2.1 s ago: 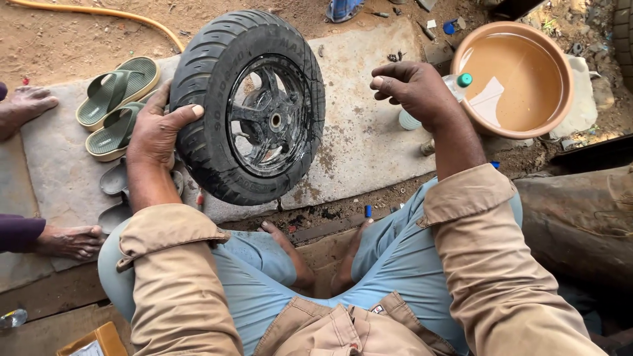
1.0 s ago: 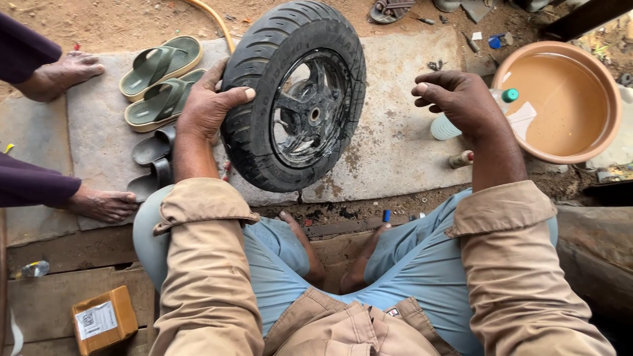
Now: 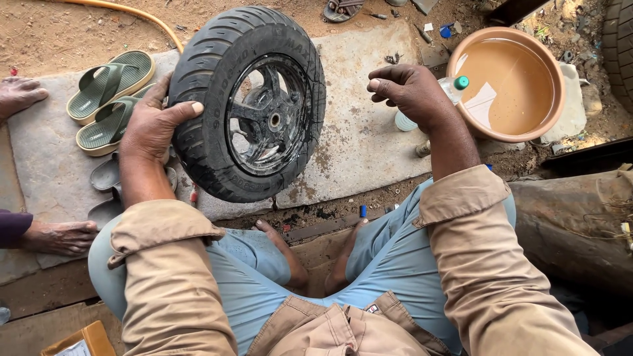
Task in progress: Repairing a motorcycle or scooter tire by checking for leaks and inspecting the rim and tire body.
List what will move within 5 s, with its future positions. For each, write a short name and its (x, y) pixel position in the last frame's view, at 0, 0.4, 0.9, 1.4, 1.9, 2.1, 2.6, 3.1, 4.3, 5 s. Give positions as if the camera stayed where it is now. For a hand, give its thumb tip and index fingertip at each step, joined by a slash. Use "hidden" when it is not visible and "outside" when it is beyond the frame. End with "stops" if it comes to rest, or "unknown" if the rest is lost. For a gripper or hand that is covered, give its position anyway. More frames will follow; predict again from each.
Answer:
black scooter wheel with tire: (248, 105) (222, 108) (218, 113) (223, 114) (225, 114) (228, 113) (242, 106) (250, 101) (276, 87) (259, 126)
clear plastic bottle with green cap: (435, 101) (435, 101) (435, 101) (435, 101) (435, 101) (435, 101) (435, 101) (435, 101) (602, 65) (573, 144)
left hand: (198, 108)/(186, 70) (164, 102)/(163, 82) (149, 115)/(150, 97) (156, 116)/(153, 88) (160, 118)/(154, 87) (169, 116)/(163, 86) (196, 108)/(180, 73) (210, 102)/(192, 59) (244, 82)/(251, 95) (357, 220)/(360, 226)
right hand: (373, 85)/(370, 79) (379, 86)/(377, 78) (382, 87)/(384, 76) (380, 91)/(384, 81) (378, 94)/(382, 84) (377, 95)/(381, 84) (381, 101)/(385, 92) (385, 100)/(390, 92) outside (606, 137)/(630, 139)

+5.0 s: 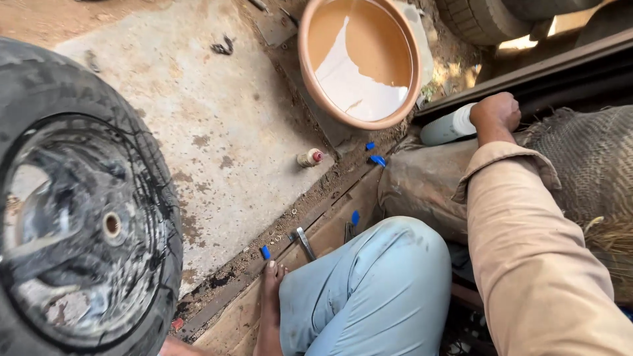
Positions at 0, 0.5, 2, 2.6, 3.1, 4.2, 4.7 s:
black scooter wheel with tire: (74, 208) (26, 273) outside outside outside hidden hidden
clear plastic bottle with green cap: (455, 125) (487, 144) (459, 100) stops
small glue bottle with red nozzle: (310, 158) (310, 158) (320, 162) (285, 150) (242, 183) hidden hidden
left hand: (272, 255)/(279, 259) (35, 351)/(57, 326) outside outside outside unknown
right hand: (478, 107)/(497, 104) (487, 114)/(513, 105) (302, 166)/(324, 159) (275, 172)/(282, 150) (232, 230)/(238, 184) unknown

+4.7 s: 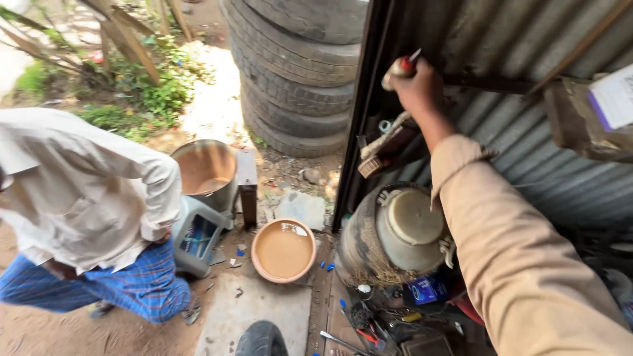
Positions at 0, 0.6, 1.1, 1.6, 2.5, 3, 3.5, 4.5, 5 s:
black scooter wheel with tire: hidden outside outside outside outside outside (224, 350) outside outside
right hand: (387, 80)/(406, 67) (365, 166)/(368, 154) outside/(361, 352) outside outside outside (235, 339)/(237, 317) outside outside

